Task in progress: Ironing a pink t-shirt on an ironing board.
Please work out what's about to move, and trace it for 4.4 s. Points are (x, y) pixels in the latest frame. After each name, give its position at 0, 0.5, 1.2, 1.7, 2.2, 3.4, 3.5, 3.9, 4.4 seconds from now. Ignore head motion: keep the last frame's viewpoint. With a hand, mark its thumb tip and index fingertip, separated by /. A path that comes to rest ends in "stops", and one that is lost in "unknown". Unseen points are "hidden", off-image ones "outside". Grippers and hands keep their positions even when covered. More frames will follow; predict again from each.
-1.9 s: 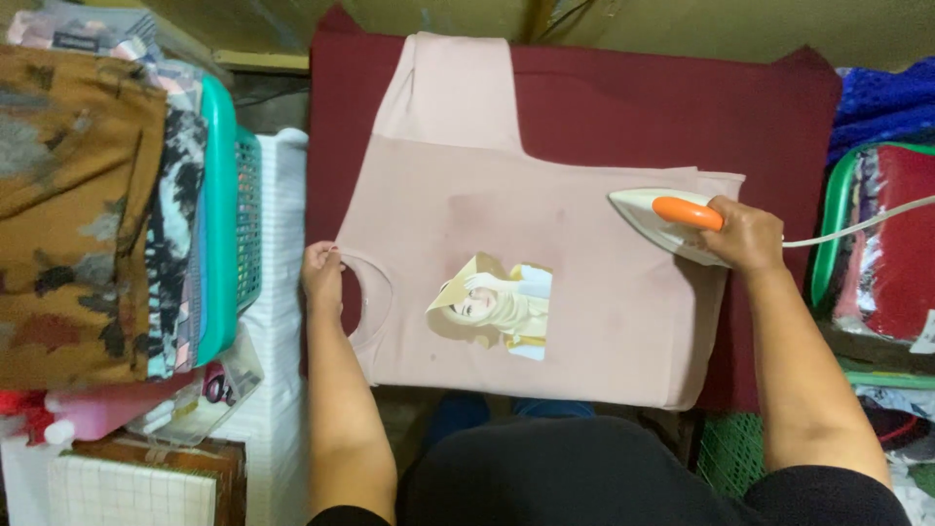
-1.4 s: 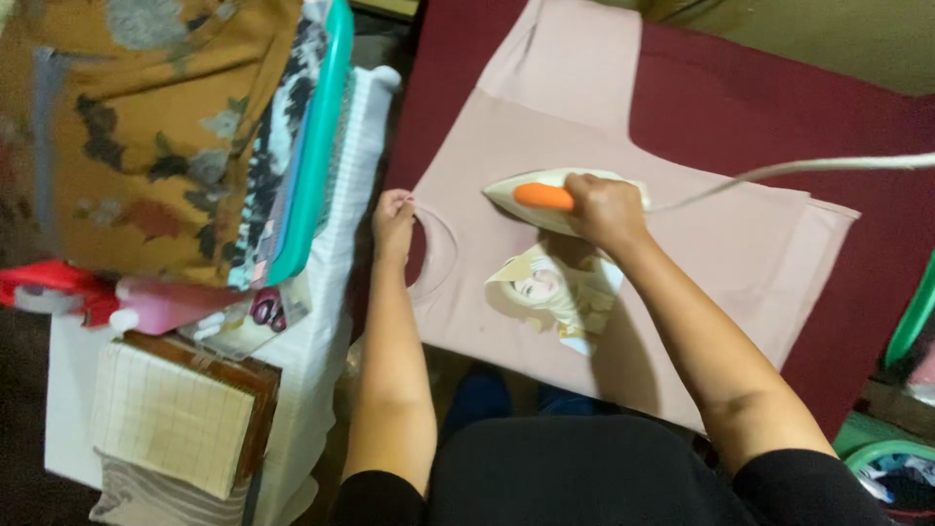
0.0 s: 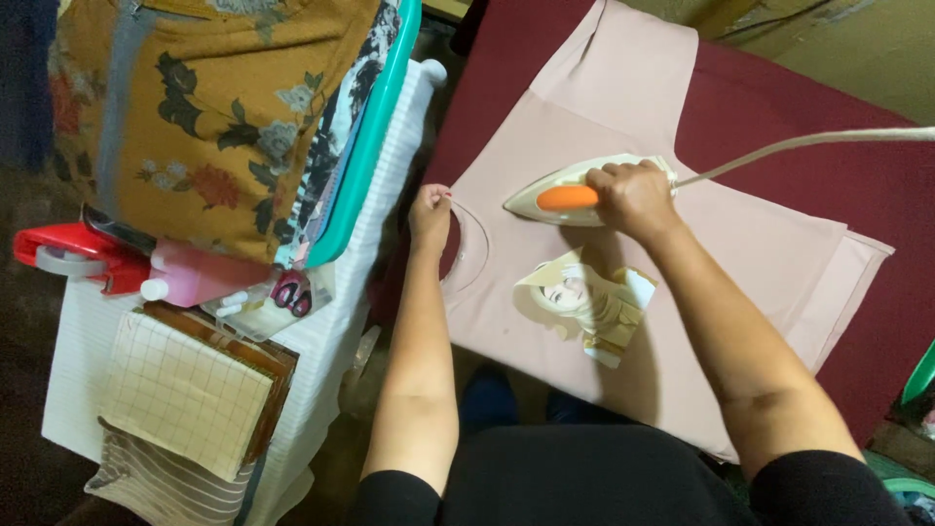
white iron with orange handle: (584, 194) (574, 158) (792, 224) (889, 253) (623, 226) (850, 357) (877, 328) outside outside
pink t-shirt with portrait print: (621, 263) (636, 267) (622, 268) (623, 266) (624, 275) (610, 261) (607, 259) (596, 269) (610, 270)
left hand: (446, 196)/(447, 192) (444, 198)/(445, 191) (439, 200)/(438, 192) (436, 198)/(435, 188) (438, 196)/(439, 186) (433, 193)/(435, 182) (432, 194)/(433, 183) (425, 203)/(425, 194) (475, 148)/(454, 159)
right hand: (595, 199)/(588, 190) (586, 161)/(586, 153) (755, 234)/(774, 223) (835, 252)/(848, 247) (623, 220)/(622, 218) (800, 346)/(807, 345) (828, 323)/(835, 323) (918, 262)/outside outside

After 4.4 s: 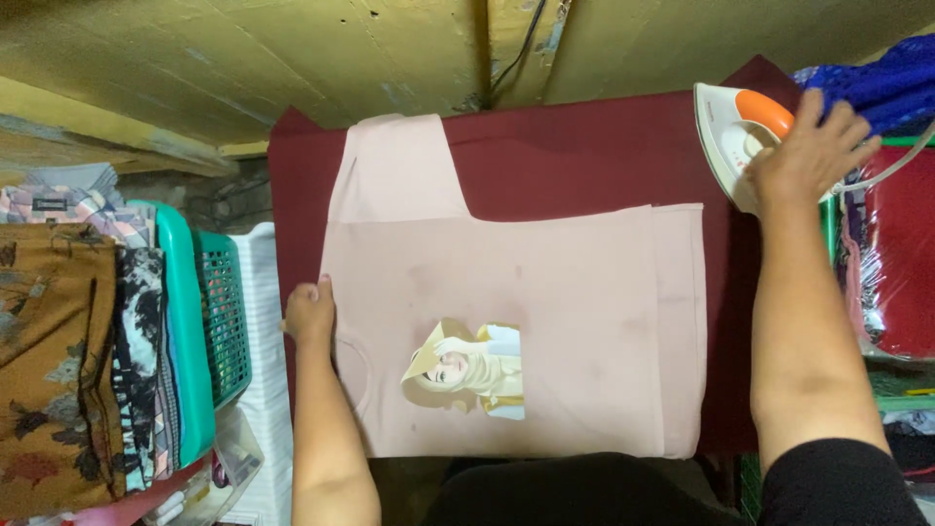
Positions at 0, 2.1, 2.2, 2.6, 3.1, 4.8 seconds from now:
white iron with orange handle: (745, 143) hidden (843, 350) stops
pink t-shirt with portrait print: (504, 321) outside (585, 496) (529, 404) (531, 505) (521, 294)
left hand: (326, 279)/(316, 293) outside outside (205, 431)/(212, 421) outside (358, 440)/(343, 422)
right hand: (764, 151)/(794, 120) outside (926, 521)/(911, 485) (871, 328)/(851, 314) outside (762, 329)/(764, 318)

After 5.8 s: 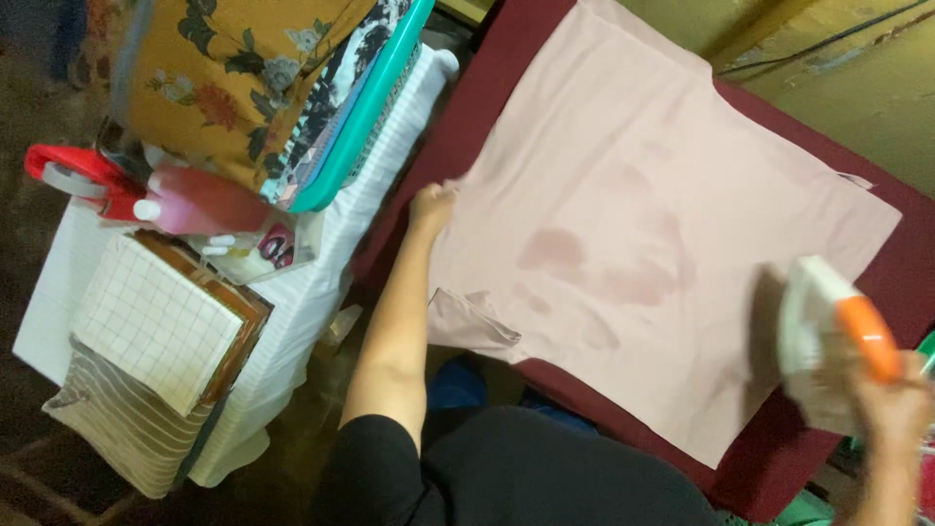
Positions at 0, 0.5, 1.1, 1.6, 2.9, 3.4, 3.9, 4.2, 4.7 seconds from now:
white iron with orange handle: (836, 343) (539, 303) (410, 252) (378, 305) (539, 384) (727, 483) (616, 361) (731, 424) (831, 473)
pink t-shirt with portrait print: (636, 226) (623, 230) (622, 228) (625, 219) (643, 239) (648, 241) (642, 240) stops
left hand: (459, 196)/(445, 208) (440, 185)/(429, 184) (441, 242)/(431, 248) (426, 295)/(426, 295) (422, 268)/(418, 269) (426, 271)/(421, 265) (429, 248)/(425, 247) stops
right hand: (825, 364)/(854, 376) (583, 326)/(596, 309) (493, 253)/(501, 246) (477, 279)/(473, 277) (565, 335)/(565, 327) (717, 428)/(729, 410) (595, 305)/(604, 297) (692, 361)/(705, 352) (786, 430)/(806, 433)

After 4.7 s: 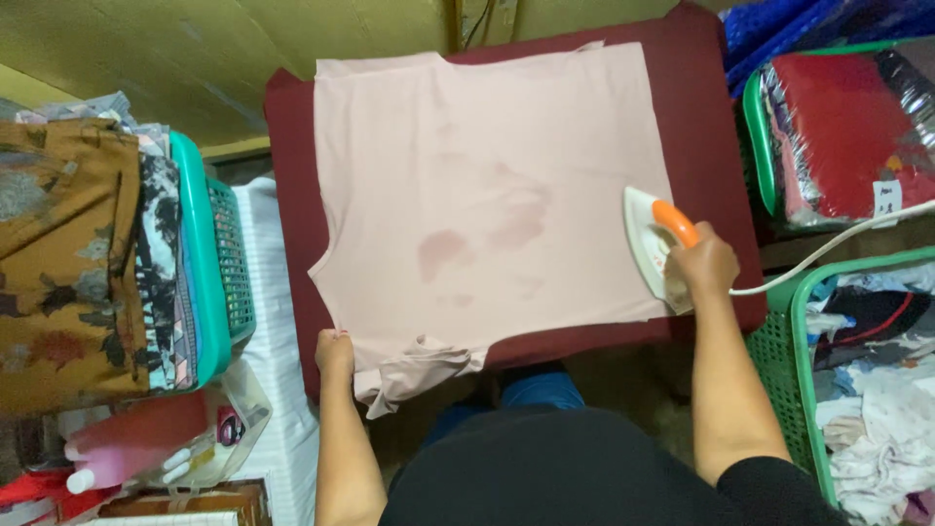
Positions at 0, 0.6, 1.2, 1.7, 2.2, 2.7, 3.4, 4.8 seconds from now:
white iron with orange handle: (662, 245) (577, 239) (479, 222) (440, 211) (484, 219) (477, 214) (385, 175) (347, 229)
pink t-shirt with portrait print: (489, 197) (490, 208) (483, 204) (480, 193) (503, 202) (500, 196) (493, 190) (468, 191)
left hand: (344, 332)/(342, 334) (330, 304)/(327, 306) (316, 288)/(313, 290) (321, 245)/(319, 249) (329, 200)/(338, 204) (323, 203)/(315, 196) (314, 187)/(311, 190) (325, 279)/(328, 287)
right hand: (680, 246)/(693, 236) (600, 240)/(590, 226) (497, 219)/(491, 205) (450, 207)/(452, 193) (502, 218)/(499, 207) (495, 216)/(493, 204) (403, 171)/(399, 162) (361, 217)/(357, 213)

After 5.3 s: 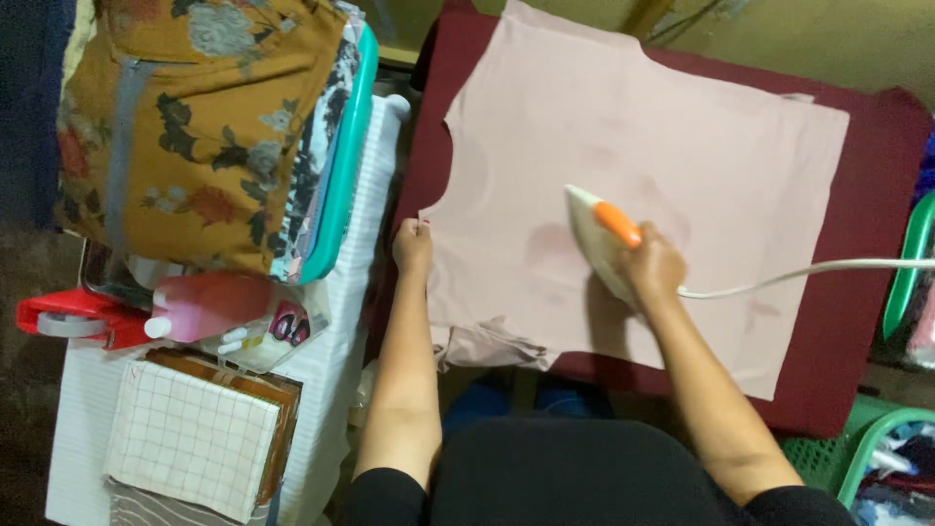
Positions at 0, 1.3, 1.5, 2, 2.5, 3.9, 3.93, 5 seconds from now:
white iron with orange handle: (611, 244) (552, 243) (557, 238) (446, 230) (439, 218) (689, 317) (678, 311) (623, 247)
pink t-shirt with portrait print: (621, 212) (633, 200) (626, 189) (622, 183) (607, 183) (622, 195) stops
left hand: (425, 223)/(424, 229) (432, 284)/(427, 289) (432, 285)/(428, 290) (436, 302)/(423, 297) (420, 302)/(419, 298) (423, 265)/(416, 269) stops
right hand: (629, 248)/(637, 236) (571, 236)/(566, 232) (571, 235)/(567, 229) (454, 219)/(453, 215) (450, 208)/(450, 207) (708, 325)/(711, 311) (696, 321)/(699, 307) (645, 254)/(653, 246)

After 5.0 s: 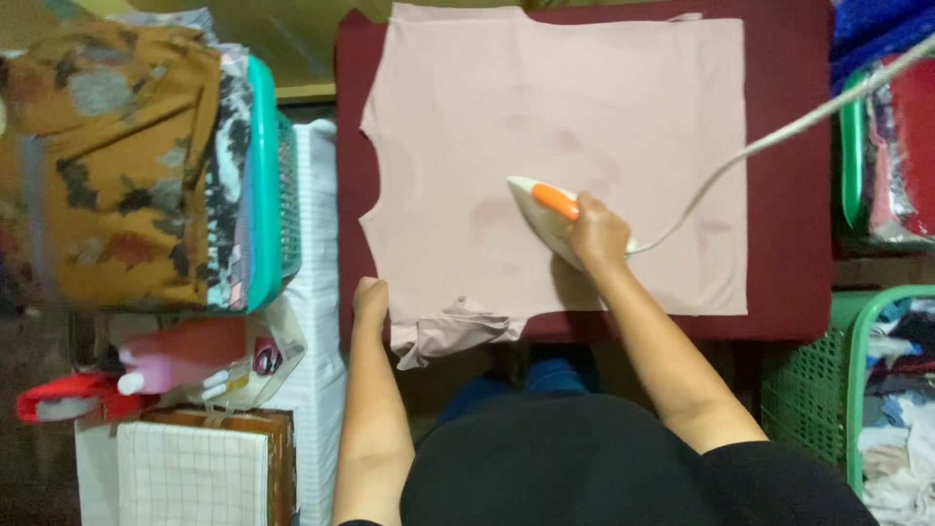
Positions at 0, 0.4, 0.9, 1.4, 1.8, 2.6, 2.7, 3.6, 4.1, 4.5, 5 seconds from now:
white iron with orange handle: (555, 218) (706, 217) (597, 210) (552, 171) (705, 152) (431, 145) (424, 143) (716, 156) (531, 158) (428, 181) (629, 194)
pink t-shirt with portrait print: (555, 168) (558, 171) (555, 177) (554, 179) (556, 182) (559, 174) (552, 175) (556, 192) (544, 178) (539, 167) (543, 177)
left hand: (381, 285)/(385, 286) (384, 287)/(387, 288) (383, 288)/(382, 291) (385, 287)/(384, 292) (387, 281)/(382, 284) (386, 261)/(383, 267) (386, 259)/(383, 266) (393, 274)/(386, 285) (387, 285)/(386, 288) stops
right hand: (577, 219)/(582, 209) (722, 223)/(734, 218) (614, 213)/(617, 198) (570, 165)/(570, 152) (704, 149)/(731, 141) (446, 139)/(443, 131) (440, 135)/(436, 129) (733, 151)/(741, 142) (542, 153)/(543, 140) (439, 177)/(439, 166) (642, 192)/(647, 179)

